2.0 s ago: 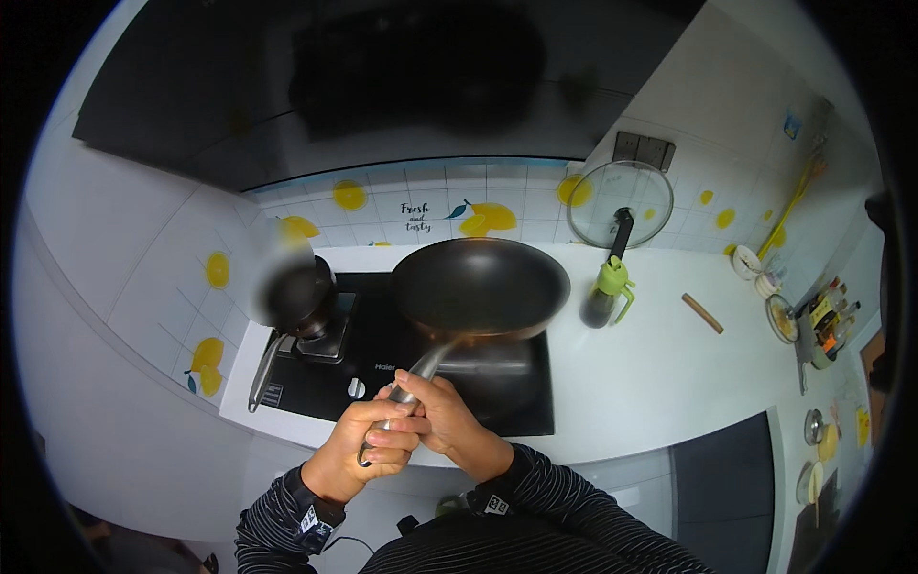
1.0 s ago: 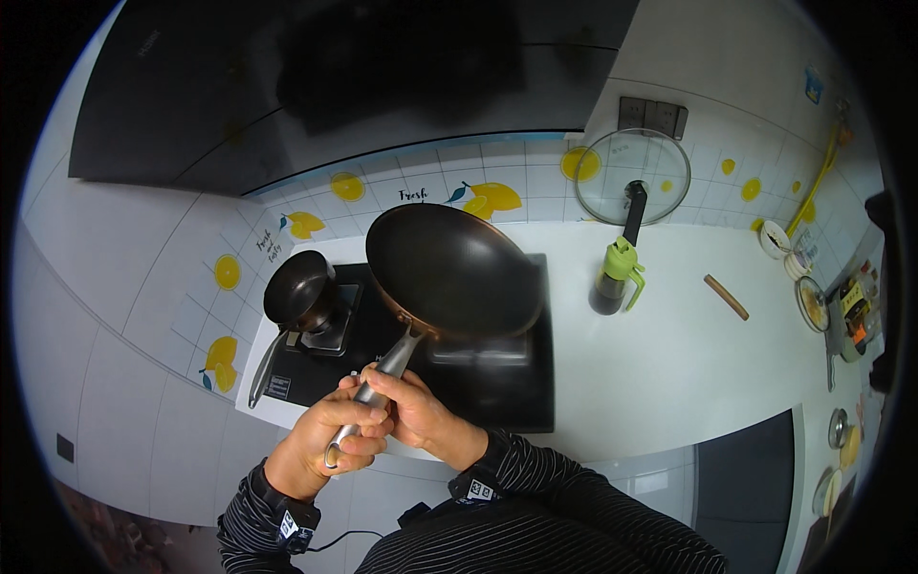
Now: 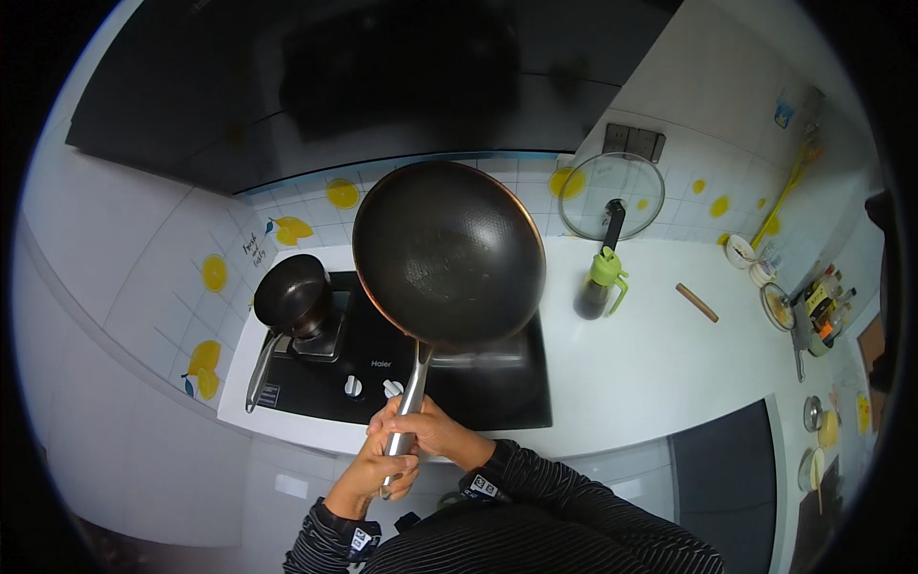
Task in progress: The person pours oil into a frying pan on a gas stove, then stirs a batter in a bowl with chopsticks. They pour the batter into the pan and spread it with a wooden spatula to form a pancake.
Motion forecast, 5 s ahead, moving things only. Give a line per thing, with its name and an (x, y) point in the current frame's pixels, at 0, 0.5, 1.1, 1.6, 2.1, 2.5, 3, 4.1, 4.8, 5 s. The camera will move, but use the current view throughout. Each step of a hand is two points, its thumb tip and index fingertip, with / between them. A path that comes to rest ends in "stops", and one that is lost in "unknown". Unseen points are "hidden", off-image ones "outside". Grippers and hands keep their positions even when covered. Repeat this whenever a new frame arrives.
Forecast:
large black frying pan: (449, 257) (461, 290) (468, 295) (471, 294) stops
oil bottle with green top: (601, 284) (601, 284) (601, 284) (601, 284) (601, 284) (601, 284) (596, 282) (599, 239) stops
left hand: (415, 460)/(415, 447) (423, 447)/(432, 432) (425, 441)/(434, 425) (411, 423)/(436, 433) (529, 472)/(534, 483) (594, 469)/(592, 476) (577, 419)/(579, 420) (587, 424)/(584, 422) (702, 455)/(701, 455) (735, 478)/(733, 479)
right hand: (390, 419)/(385, 424) (408, 414)/(408, 423) (413, 411)/(409, 420) (485, 432)/(478, 442) (653, 438)/(643, 440) (655, 332)/(650, 322) (608, 309)/(613, 309) (615, 268)/(613, 267) (742, 488)/(736, 487) (757, 531)/(753, 528)

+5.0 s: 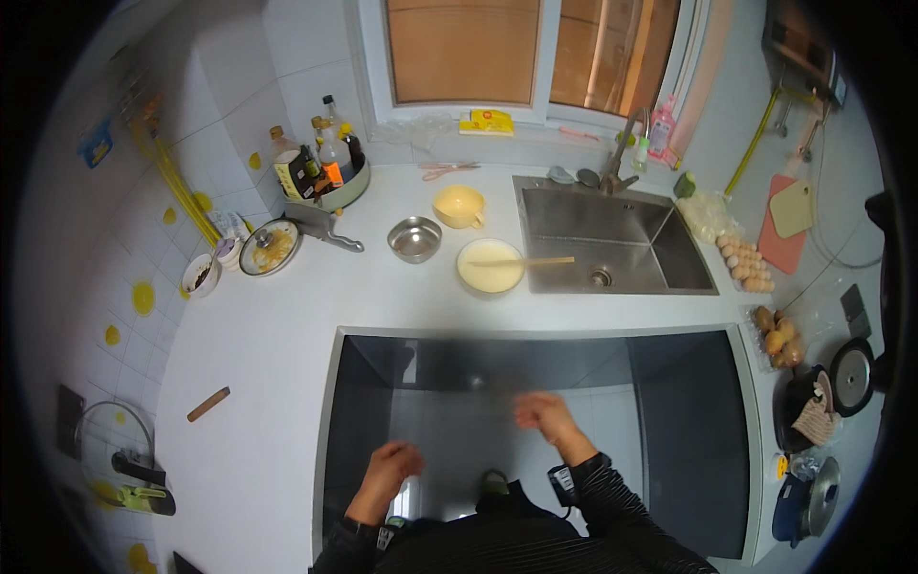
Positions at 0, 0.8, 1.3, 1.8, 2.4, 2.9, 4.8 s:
white bowl of batter: (491, 267) (489, 269) (490, 260) (475, 281) (373, 502) outside outside
pair of wooden chopsticks: (524, 261) (524, 257) (526, 247) (503, 248) (360, 458) outside (201, 553)
left hand: (408, 450)/(412, 447) (453, 270)/(463, 268) (469, 267)/(474, 269) (431, 293)/(447, 289) (346, 522)/(342, 496) outside outside
right hand: (523, 397)/(515, 398) (514, 298)/(512, 285) (522, 289)/(513, 276) (513, 296)/(491, 279) (349, 372)/(344, 380) outside (216, 533)/(223, 541)

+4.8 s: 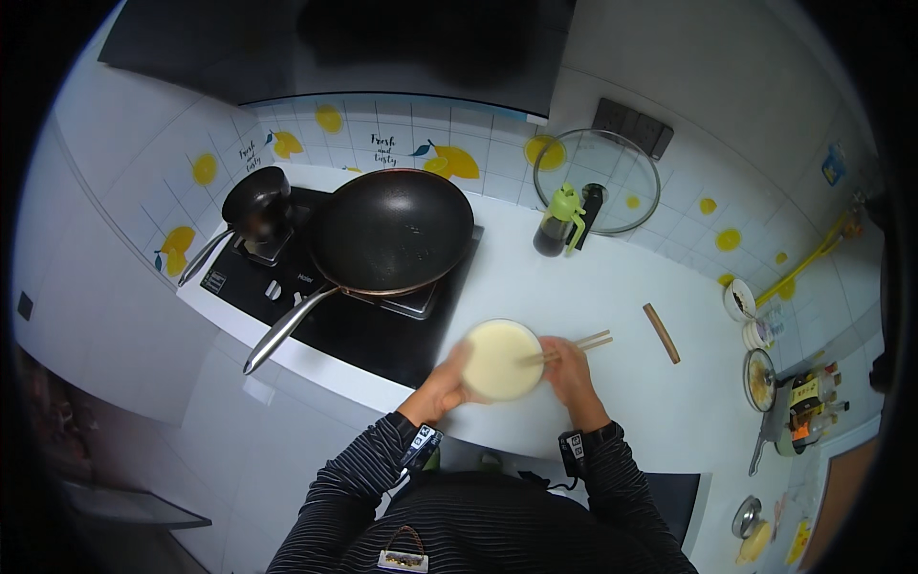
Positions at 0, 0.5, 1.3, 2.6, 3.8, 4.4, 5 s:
pair of wooden chopsticks: (568, 349) (562, 345) (543, 343) (529, 342) (548, 331) (551, 335) (556, 342)
left hand: (466, 342)/(483, 341) (478, 340)/(485, 341) (456, 334)/(471, 346) (448, 381)/(453, 385) stops
right hand: (556, 340)/(540, 340) (560, 335)/(544, 336) (568, 321)/(563, 326) (545, 321)/(541, 334) (556, 318)/(553, 330) (563, 318)/(559, 331) (564, 319)/(560, 332)

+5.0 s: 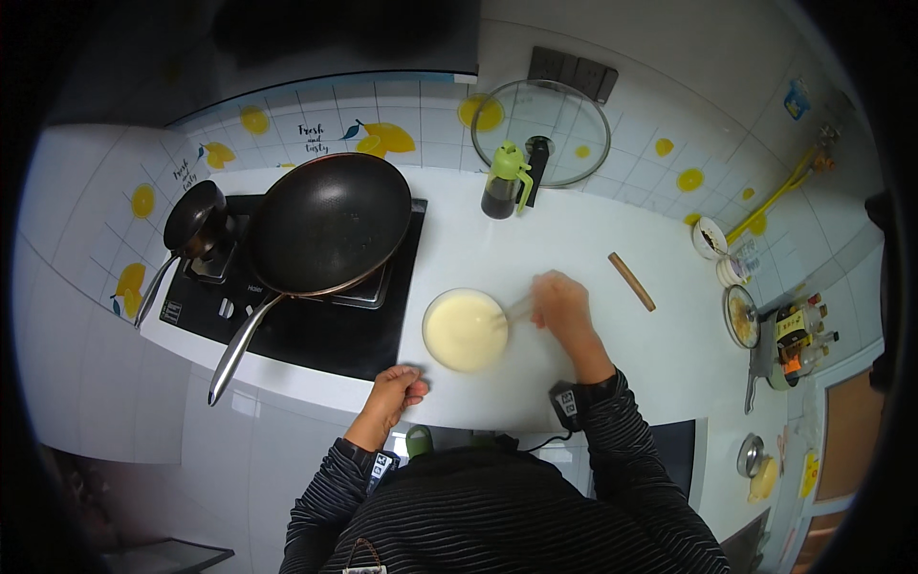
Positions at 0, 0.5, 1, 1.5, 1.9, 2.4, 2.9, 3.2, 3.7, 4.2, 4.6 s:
pair of wooden chopsticks: (519, 310) (490, 324) (515, 316) (476, 319) (488, 328) (514, 316) (508, 332) (505, 333) (507, 315) (500, 333) (516, 327)
left hand: (415, 370)/(420, 374) (414, 367)/(420, 371) (416, 369)/(421, 373) (413, 372)/(418, 376) (407, 374)/(417, 379) (405, 376)/(415, 380) (404, 377)/(413, 382) (403, 378)/(414, 383) (404, 374)/(417, 381) (407, 335)/(416, 334) (405, 344)/(408, 361)
right hand: (524, 285)/(522, 299) (510, 292)/(506, 307) (537, 295)/(536, 306) (519, 296)/(511, 307) (525, 297)/(520, 310) (538, 294)/(531, 303) (534, 294)/(529, 305) (533, 293)/(528, 306) (533, 294)/(527, 302) (514, 331)/(513, 322) (546, 347)/(535, 361)

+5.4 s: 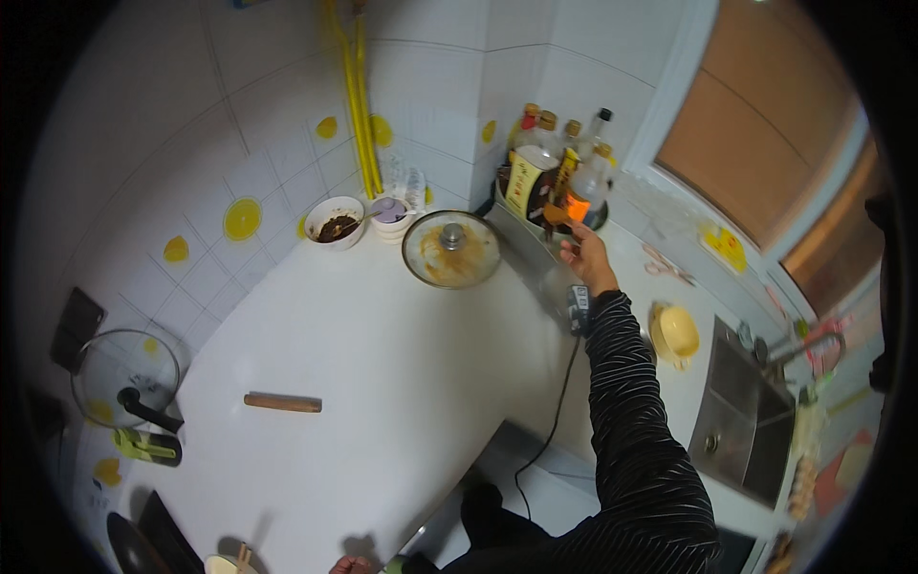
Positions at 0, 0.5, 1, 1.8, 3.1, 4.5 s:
white bowl of batter: (227, 567) (227, 567) (227, 567) (227, 567) outside outside
pair of wooden chopsticks: (242, 558) (242, 558) (242, 558) (242, 558) (241, 555) outside
wooden spatula: (554, 220) (483, 348) (385, 501) (277, 557) stops
left hand: (359, 562)/(366, 563) (375, 540)/(384, 546) outside outside outside outside
right hand: (577, 225)/(571, 221) (611, 208)/(610, 212) (405, 454)/(387, 437) (287, 554)/(285, 545) outside/(243, 567) unknown

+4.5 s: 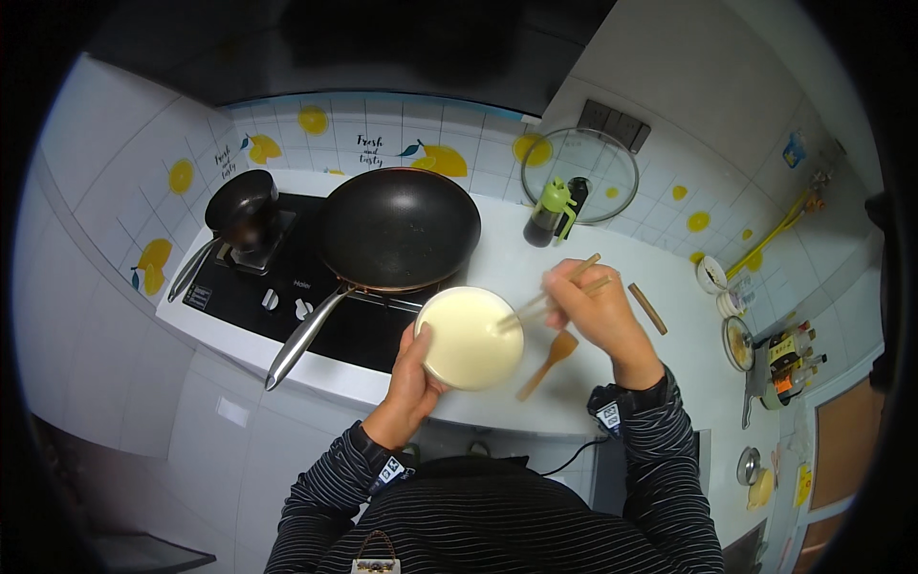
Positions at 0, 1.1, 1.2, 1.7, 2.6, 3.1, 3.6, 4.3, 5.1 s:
white bowl of batter: (468, 337) (451, 320) (447, 317) (417, 303) (257, 248) (227, 267) (220, 324) (214, 372) (209, 379)
pair of wooden chopsticks: (548, 297) (391, 394) (388, 392) (353, 378) (195, 307) (172, 331) (177, 386) (209, 436) (196, 437)
wooden spatula: (548, 364) (548, 364) (548, 364) (546, 367) (569, 369) (473, 345) (456, 384) (451, 338) hidden
left hand: (427, 324)/(435, 314) (419, 330)/(423, 309) (416, 330)/(421, 311) (398, 320)/(397, 302) (236, 263)/(252, 253) (205, 285)/(221, 273) (195, 340)/(212, 322) (195, 386)/(207, 362) (190, 394)/(201, 370)
right hand: (542, 279)/(539, 294) (410, 399)/(404, 383) (409, 395)/(400, 378) (544, 350)/(545, 347) (552, 379)/(560, 376) (441, 357)/(433, 367) (419, 410)/(424, 408) (398, 373)/(411, 370) (338, 309)/(349, 305)

